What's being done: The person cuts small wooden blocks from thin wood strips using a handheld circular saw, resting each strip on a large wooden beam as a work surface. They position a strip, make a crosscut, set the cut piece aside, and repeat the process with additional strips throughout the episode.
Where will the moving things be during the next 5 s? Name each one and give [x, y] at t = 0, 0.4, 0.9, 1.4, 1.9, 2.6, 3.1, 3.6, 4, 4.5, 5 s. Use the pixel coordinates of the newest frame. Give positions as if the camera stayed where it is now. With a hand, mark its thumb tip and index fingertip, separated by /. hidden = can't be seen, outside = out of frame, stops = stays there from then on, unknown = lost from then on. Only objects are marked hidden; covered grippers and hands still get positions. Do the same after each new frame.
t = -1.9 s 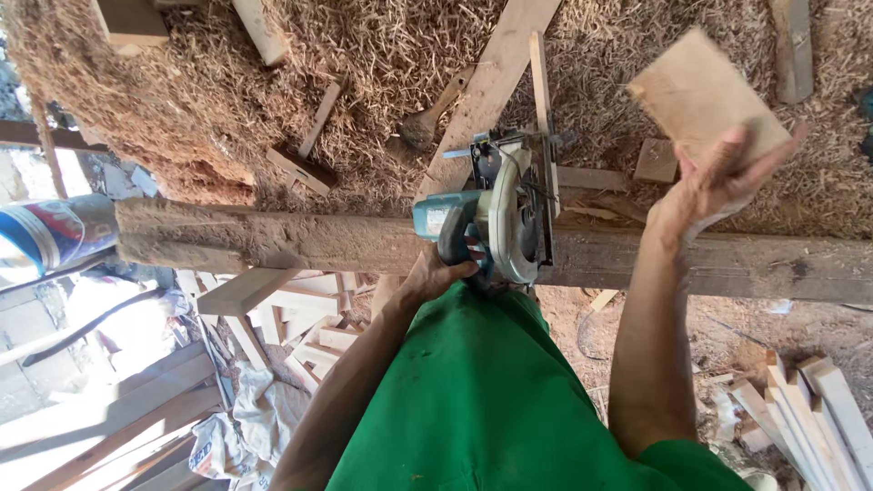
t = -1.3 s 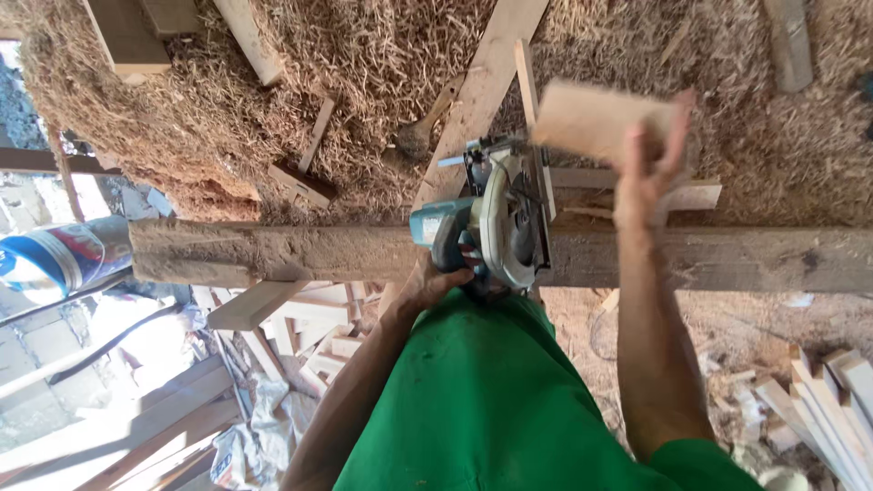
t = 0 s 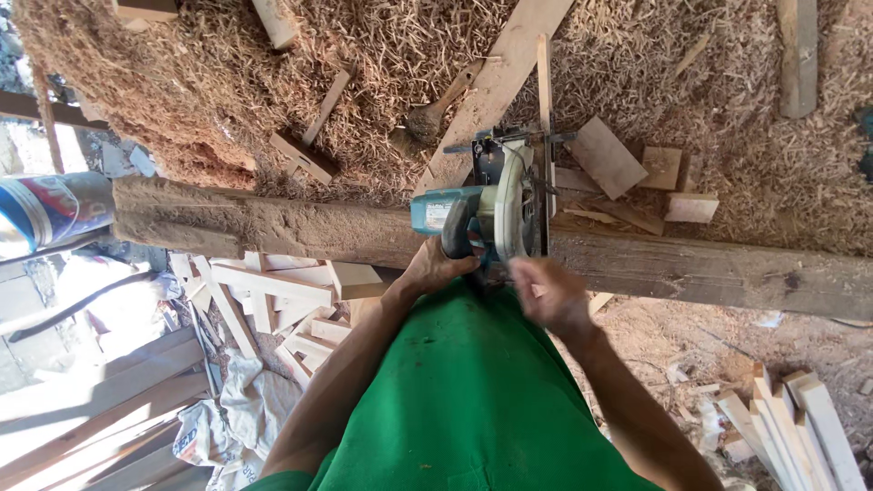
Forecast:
teal and silver circular saw: [488, 211] [495, 203] [507, 182] [495, 181] [485, 260] [349, 321] [267, 317] [268, 322] [274, 327] [263, 344] [254, 350]
long pale wooden plank: [355, 280] [355, 280] [355, 280] [289, 248] [304, 246] [278, 249] [264, 268] stops
left hand: [477, 262]/[479, 241] [468, 259]/[452, 226] [338, 247]/[329, 246] [223, 242]/[245, 239] [226, 241]/[252, 244] [217, 242]/[251, 243] [199, 291]/[243, 275] [238, 314]/[252, 318] [240, 318]/[253, 320] [226, 340]/[238, 334] [212, 355]/[224, 337]
right hand: [516, 269]/[517, 262] [462, 274]/[489, 226] [471, 218]/[489, 191] [480, 193]/[501, 168] [494, 285]/[495, 275] [365, 383]/[371, 353] [284, 380]/[266, 351] [270, 400]/[256, 366] [273, 411]/[257, 377] [251, 426]/[243, 410] [232, 428]/[231, 415]

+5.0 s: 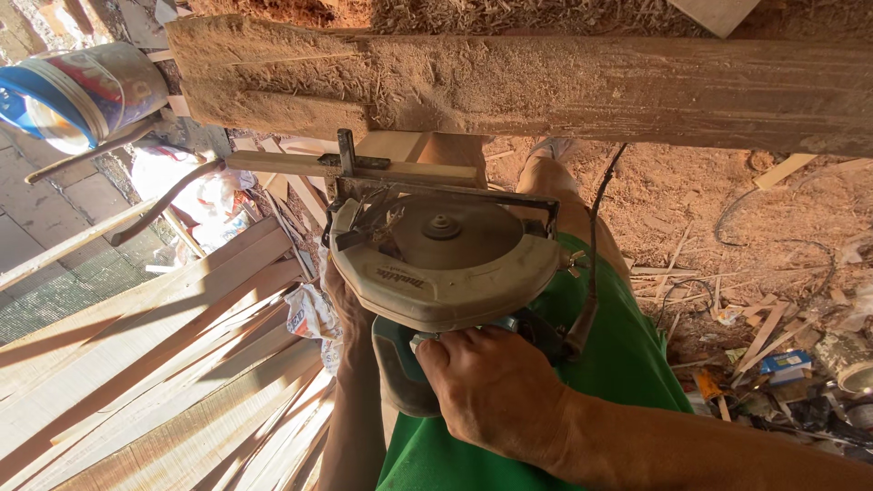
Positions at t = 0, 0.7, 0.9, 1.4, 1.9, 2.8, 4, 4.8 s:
teal and silver circular saw: [443, 269] [440, 268] [437, 268] [428, 267] [424, 266] [407, 263] [392, 255] [361, 244]
left hand: [356, 264]/[357, 238] [343, 250]/[357, 243] [342, 249]/[354, 241] [338, 249]/[345, 238] [334, 247]/[345, 245] [321, 246]/[328, 234] [310, 241]/[321, 230] [292, 228]/[298, 219]
right hand: [444, 376]/[439, 359] [446, 370]/[438, 354] [446, 371]/[435, 356] [441, 373]/[425, 353] [433, 373]/[419, 353] [418, 375]/[399, 347] [399, 362]/[384, 338] [368, 345]/[363, 329]

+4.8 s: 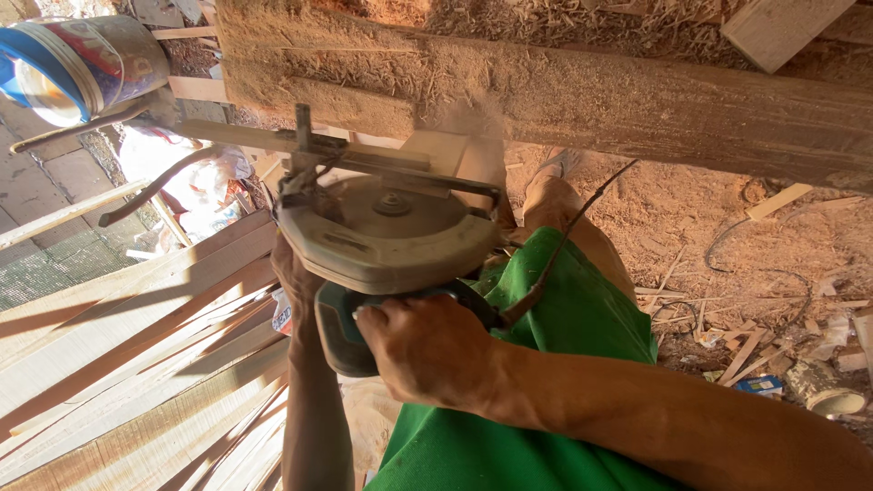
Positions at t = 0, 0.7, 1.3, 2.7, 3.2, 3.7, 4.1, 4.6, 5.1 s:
teal and silver circular saw: [386, 245] [291, 312] [374, 338] [747, 255] [733, 252] [730, 281] [712, 277] [565, 262] [523, 246]
long pale wooden plank: [434, 151] [434, 151] [434, 151] [483, 182] [415, 202] [432, 142] [442, 154] [424, 144] [424, 144]
left hand: [304, 225]/[308, 216] [216, 305]/[234, 305] [280, 303]/[292, 301] [575, 243]/[496, 214] [432, 238]/[411, 208] [427, 148]/[434, 131] [414, 167]/[425, 144] [382, 187]/[369, 174] [420, 209]/[418, 210]
right hand: [386, 347]/[383, 331] [328, 402]/[312, 378] [399, 428]/[386, 404] [755, 316]/[778, 303] [732, 313]/[751, 295] [709, 334]/[731, 311] [688, 340]/[702, 317] [566, 349]/[555, 306] [529, 354]/[513, 301]

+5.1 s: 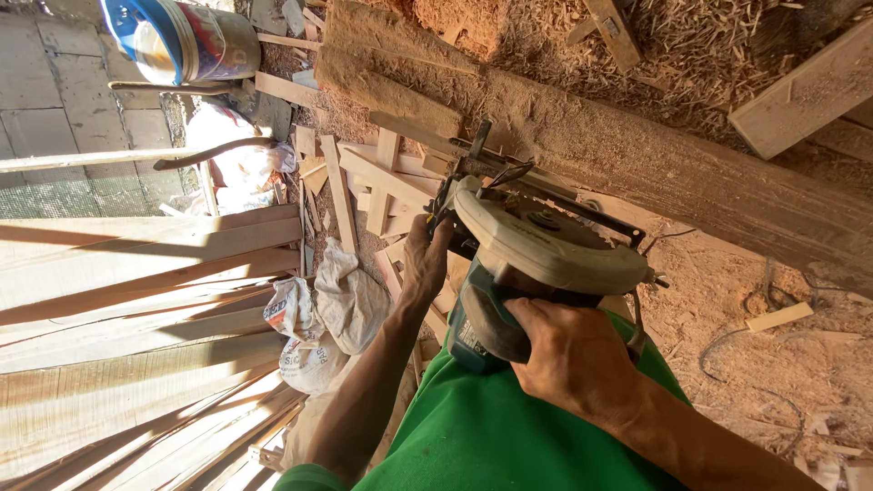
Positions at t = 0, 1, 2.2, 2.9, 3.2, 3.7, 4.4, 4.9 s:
teal and silver circular saw: [529, 259] [501, 270] [487, 262] [478, 260] [475, 258] [465, 254] stops
left hand: [446, 220]/[443, 224] [410, 242]/[411, 230] [398, 229]/[401, 227] [390, 229]/[395, 228] [388, 227]/[391, 225] [382, 228]/[385, 226] stops
right hand: [512, 358]/[510, 305] [475, 359]/[474, 341] [468, 352]/[461, 327] [458, 351]/[451, 328] [455, 345]/[448, 322] [445, 343]/[441, 321] stops

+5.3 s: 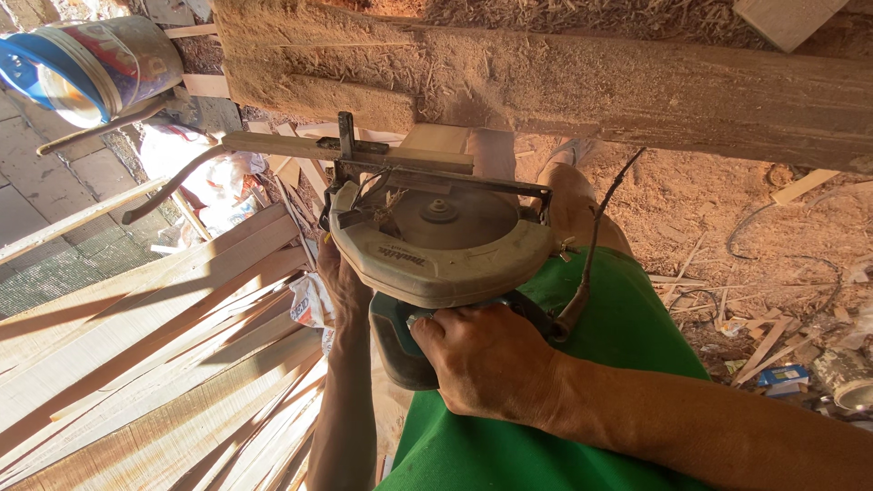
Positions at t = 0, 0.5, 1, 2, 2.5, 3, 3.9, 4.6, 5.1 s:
teal and silver circular saw: [439, 254] [435, 251] [421, 244] [555, 295] [828, 203] [772, 163] [762, 172] [766, 183] [766, 190]
long pale wooden plank: [435, 140] [435, 140] [435, 140] [460, 160] [469, 167] [376, 246] [327, 279] [302, 337] [426, 219]
left hand: [351, 235]/[355, 230] [346, 236]/[348, 224] [337, 228]/[340, 215] [371, 253]/[394, 225] [437, 126]/[475, 101] [441, 233]/[406, 202] [435, 249]/[361, 216] [335, 266]/[322, 223] [470, 177]/[446, 169]
right hand: [443, 358]/[431, 333] [437, 357]/[426, 332] [425, 347]/[419, 329] [570, 415]/[555, 361] [808, 259]/[837, 226] [756, 214]/[776, 209] [731, 226]/[751, 213] [722, 247]/[743, 226] [710, 259]/[733, 228]

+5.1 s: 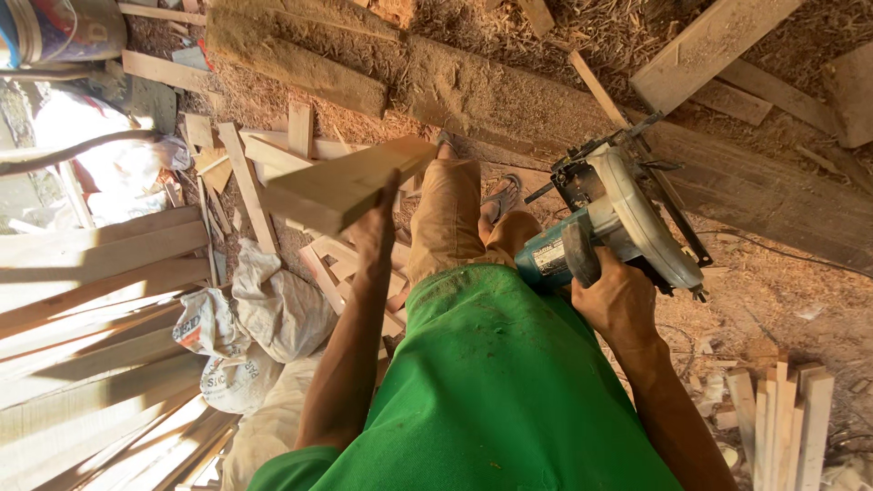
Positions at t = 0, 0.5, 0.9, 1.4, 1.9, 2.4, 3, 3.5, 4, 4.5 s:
teal and silver circular saw: [611, 225] [616, 227] [619, 229] [611, 231] [605, 228] [533, 218] [466, 215] [464, 217] [448, 224] [438, 221]
long pale wooden plank: [348, 184] [413, 145] [398, 142] [395, 142] [391, 138] [386, 132] stops
left hand: [394, 178]/[374, 171] [452, 149]/[388, 125] [438, 141]/[379, 124] [434, 138]/[373, 123] [431, 136]/[365, 122] [384, 171]/[362, 154] [383, 190]/[379, 191] [370, 194]/[369, 198] [348, 205]/[353, 208] [344, 204]/[347, 204]
right hand: [574, 277]/[590, 254] [572, 279]/[589, 258] [569, 284]/[586, 261] [569, 284]/[584, 267] [567, 279]/[581, 259] [537, 303]/[545, 263] [466, 300]/[457, 254] [460, 318]/[449, 268] [443, 321]/[432, 289] [438, 319]/[426, 288]

